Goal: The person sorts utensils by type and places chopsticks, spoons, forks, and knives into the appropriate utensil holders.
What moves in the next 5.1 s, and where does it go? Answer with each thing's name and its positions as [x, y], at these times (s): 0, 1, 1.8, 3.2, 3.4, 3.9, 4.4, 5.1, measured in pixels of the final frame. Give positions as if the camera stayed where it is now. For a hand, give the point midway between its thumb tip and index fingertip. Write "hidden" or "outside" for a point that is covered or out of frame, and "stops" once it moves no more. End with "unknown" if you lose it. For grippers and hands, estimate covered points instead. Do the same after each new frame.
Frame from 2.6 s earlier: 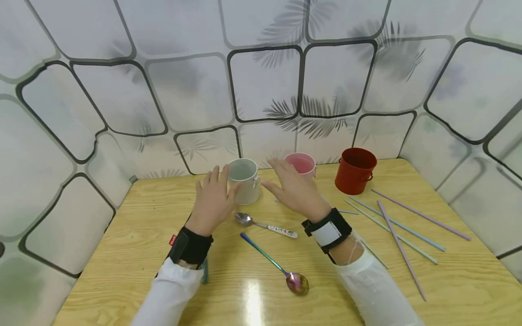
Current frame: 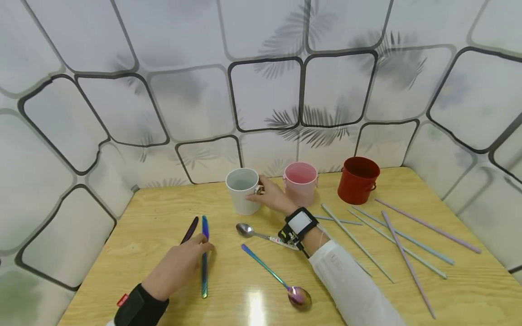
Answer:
iridescent blue-green table knife: [205, 256] [216, 254] [229, 260] [231, 260] [232, 261] [236, 261] [235, 243] [224, 174]
left hand: [208, 255] [219, 266] [237, 275] [242, 275] [244, 277] [245, 276] [242, 255] [230, 191]

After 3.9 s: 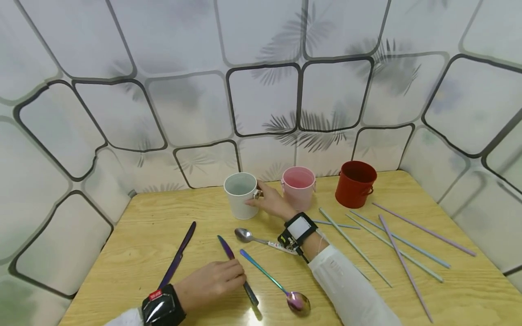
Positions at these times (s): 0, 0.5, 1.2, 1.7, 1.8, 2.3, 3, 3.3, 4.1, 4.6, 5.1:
iridescent blue-green table knife: [237, 268] [236, 252] [226, 194] [214, 167] [214, 165] [228, 176] [236, 182] [233, 184] [226, 187] [223, 185] [222, 183]
left hand: [244, 281] [241, 260] [229, 197] [216, 168] [216, 165] [229, 176] [237, 190] [236, 191] [227, 185] [218, 178] [216, 177]

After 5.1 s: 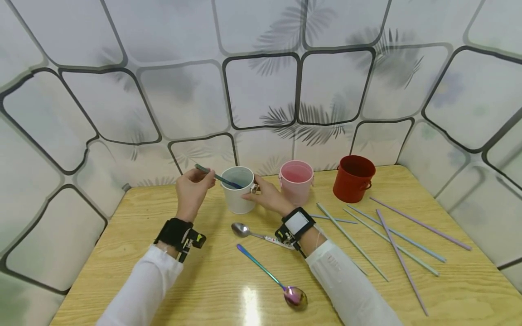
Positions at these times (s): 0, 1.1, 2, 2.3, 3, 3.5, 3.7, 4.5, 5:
dark purple table knife: hidden [172, 254] [172, 254] [173, 254] [173, 253] [173, 253] [173, 251] [193, 227] [172, 241]
left hand: [212, 171] [182, 210] [187, 227] [188, 228] [189, 231] [186, 231] [186, 231] [190, 232] [197, 230]

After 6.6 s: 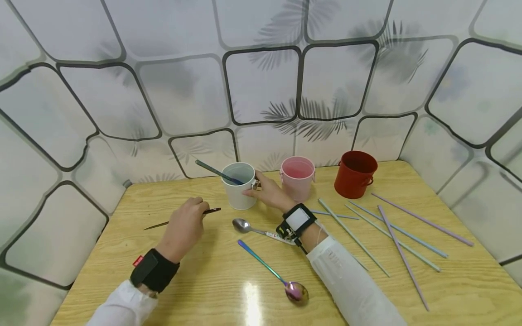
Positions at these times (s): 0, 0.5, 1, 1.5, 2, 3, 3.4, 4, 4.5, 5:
dark purple table knife: [184, 219] [212, 181] hidden hidden [213, 167] [215, 170] [217, 172] [217, 170] [217, 174] [216, 175]
left hand: [207, 214] [215, 179] [214, 153] [204, 148] [208, 161] [206, 162] [207, 165] [211, 165] [210, 172] [208, 173]

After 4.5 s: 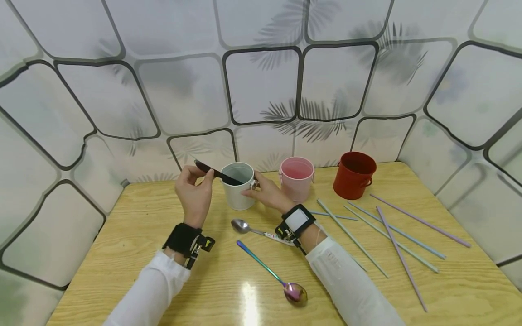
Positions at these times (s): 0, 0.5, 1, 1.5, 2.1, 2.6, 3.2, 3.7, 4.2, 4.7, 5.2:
left hand: [209, 172] [207, 173] [209, 172] [210, 172] [198, 168] [201, 166] [217, 165] [251, 170] [277, 172] [286, 167] [291, 171]

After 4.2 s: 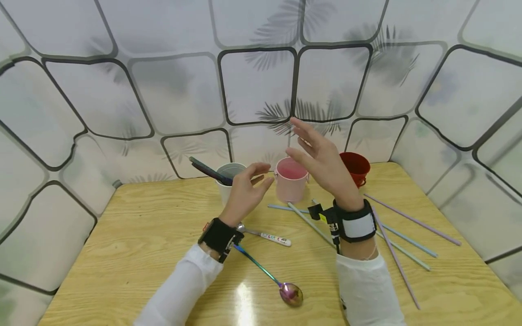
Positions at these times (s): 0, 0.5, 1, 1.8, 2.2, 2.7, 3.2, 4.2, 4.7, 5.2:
left hand: [272, 173] [282, 167] [286, 171] stops
right hand: [289, 135] [294, 132] [296, 134] [293, 139] [293, 139] [293, 145] [309, 160] [381, 171] [385, 185] [387, 200]

